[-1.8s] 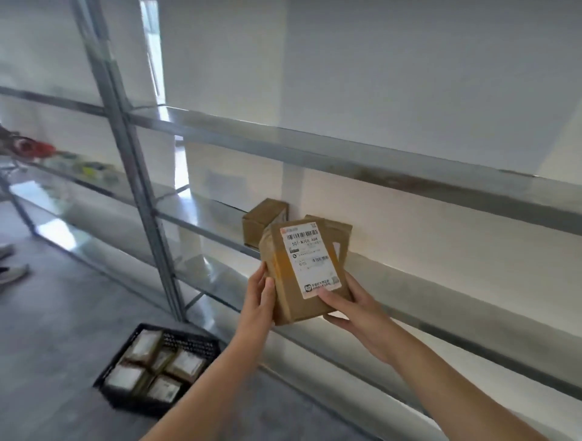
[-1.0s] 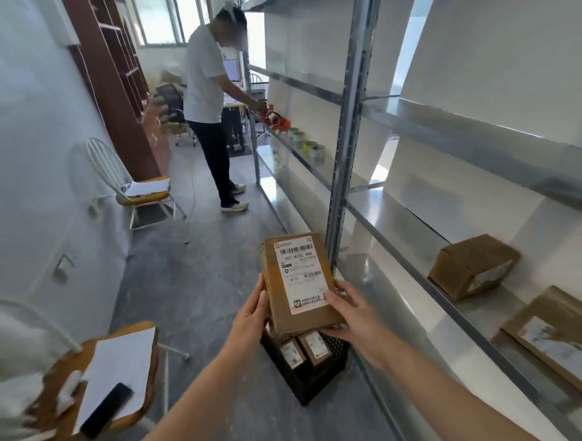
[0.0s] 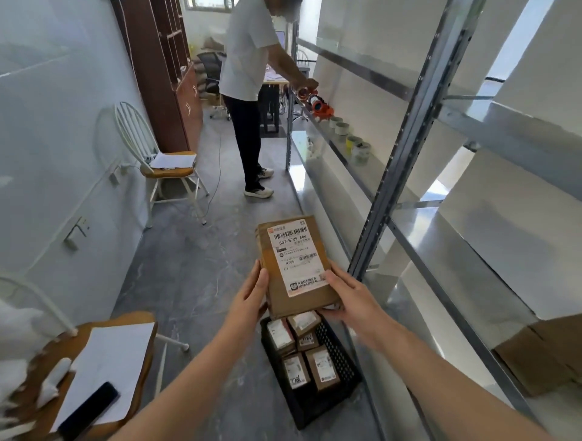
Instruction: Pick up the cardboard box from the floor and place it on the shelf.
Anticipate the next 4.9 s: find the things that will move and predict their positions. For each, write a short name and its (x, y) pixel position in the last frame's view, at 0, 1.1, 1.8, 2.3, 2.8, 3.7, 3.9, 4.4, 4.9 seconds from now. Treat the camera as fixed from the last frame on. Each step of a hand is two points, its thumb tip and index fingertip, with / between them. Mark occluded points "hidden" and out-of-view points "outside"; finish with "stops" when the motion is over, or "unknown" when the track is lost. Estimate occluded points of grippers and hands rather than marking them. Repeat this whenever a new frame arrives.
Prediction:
cardboard box with yellow tape and white label: (296, 265) (315, 326) (317, 361) (300, 382) (293, 370) (282, 284) hidden hidden hidden
left hand: (268, 272)/(263, 257) (294, 309)/(292, 309) (307, 341)/(303, 336) (295, 376)/(295, 373) (297, 375)/(297, 361) (288, 192)/(289, 176) (295, 137)/(291, 113) (366, 79)/(363, 30) outside
right hand: (323, 275)/(321, 261) (323, 322)/(329, 315) (321, 358)/(326, 352) (313, 369)/(312, 356) (303, 372)/(304, 353) (318, 207)/(321, 182) (335, 161)/(351, 127) (456, 94)/(512, 34) unknown

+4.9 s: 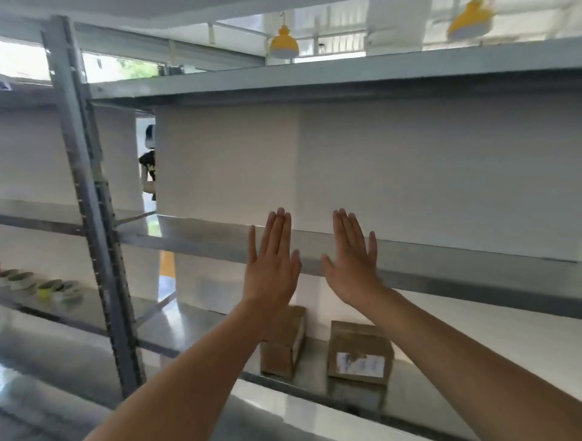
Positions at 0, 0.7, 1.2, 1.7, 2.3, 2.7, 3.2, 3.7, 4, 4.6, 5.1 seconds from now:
left hand: (294, 248)/(283, 215) outside outside outside outside unknown
right hand: (325, 248)/(340, 208) outside outside unknown

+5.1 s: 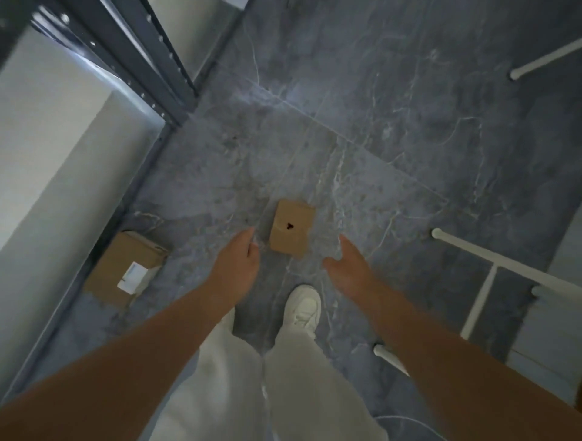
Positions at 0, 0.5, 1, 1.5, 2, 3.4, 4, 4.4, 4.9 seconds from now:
small cardboard box with black mark: (292, 227) (293, 226) (331, 143) hidden hidden hidden hidden hidden hidden
left hand: (252, 242)/(253, 232) (287, 227)/(289, 224) (292, 123)/(307, 121) unknown
right hand: (325, 257)/(340, 237) (301, 232)/(299, 226) (389, 123)/(372, 122) unknown

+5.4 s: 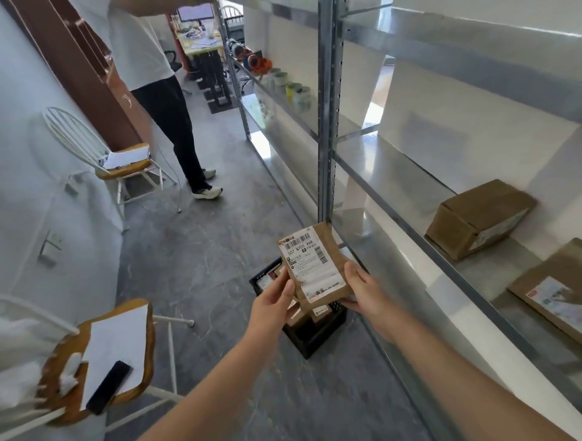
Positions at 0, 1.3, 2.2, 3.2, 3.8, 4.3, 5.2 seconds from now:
small cardboard box with black mark: (315, 266) (285, 237) (313, 276) (305, 295) stops
left hand: (295, 284)/(293, 270) (259, 239)/(259, 238) (305, 272)/(305, 265) (306, 291)/(301, 289) (286, 217)/(283, 209) (304, 144)/(300, 118) outside
right hand: (346, 265)/(333, 259) (297, 229)/(289, 227) (324, 268)/(321, 264) (308, 296)/(311, 290) (300, 215)/(307, 202) (323, 140)/(338, 110) unknown

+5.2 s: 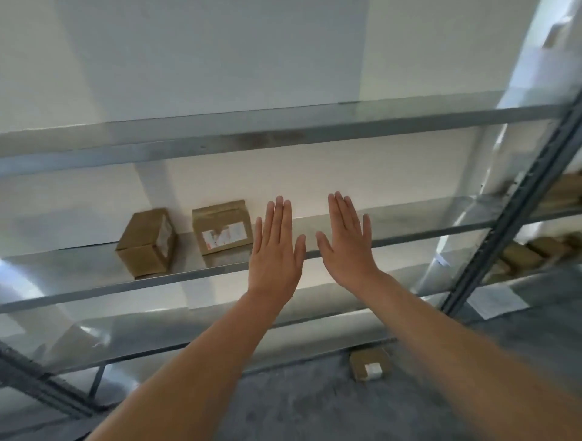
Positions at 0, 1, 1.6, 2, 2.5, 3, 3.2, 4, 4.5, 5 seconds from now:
cardboard box with white and purple tape: (369, 364) (369, 364) (369, 364) (369, 364) (369, 364) (368, 361) (371, 359) (383, 283) (342, 238) (203, 316)
left hand: (299, 233)/(281, 202) (467, 289)/(452, 264) (410, 276)/(398, 265) (390, 318)/(379, 308) (369, 364)/(363, 364) (359, 369)/(357, 366) (361, 367)/(359, 362) (358, 288)/(361, 294) (319, 263)/(321, 255) (160, 354)/(153, 342)
right hand: (320, 228)/(333, 193) (507, 292)/(526, 270) (435, 281)/(443, 264) (423, 316)/(424, 303) (400, 361)/(401, 354) (383, 366)/(383, 361) (380, 358)/(382, 356) (405, 269)/(403, 276) (383, 234)/(369, 223) (234, 283)/(217, 278)

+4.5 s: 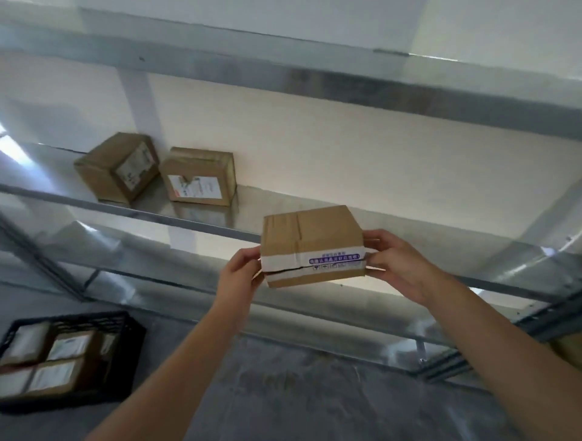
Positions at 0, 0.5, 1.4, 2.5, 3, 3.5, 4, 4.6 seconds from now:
cardboard box with white and purple tape: (313, 246) outside outside outside outside outside (2, 335) (12, 341)
left hand: (263, 266)/(269, 257) (5, 297)/(10, 279) outside (19, 367)/(11, 372) (69, 379)/(65, 384) (64, 377)/(62, 380) (76, 380)/(67, 382) (81, 389)/(78, 393)
right hand: (367, 264)/(355, 241) (143, 249)/(131, 235) (54, 257)/(53, 254) (55, 310)/(44, 307) (84, 331)/(76, 331) (88, 337)/(84, 332) (103, 339)/(95, 335) (107, 344)/(100, 342)

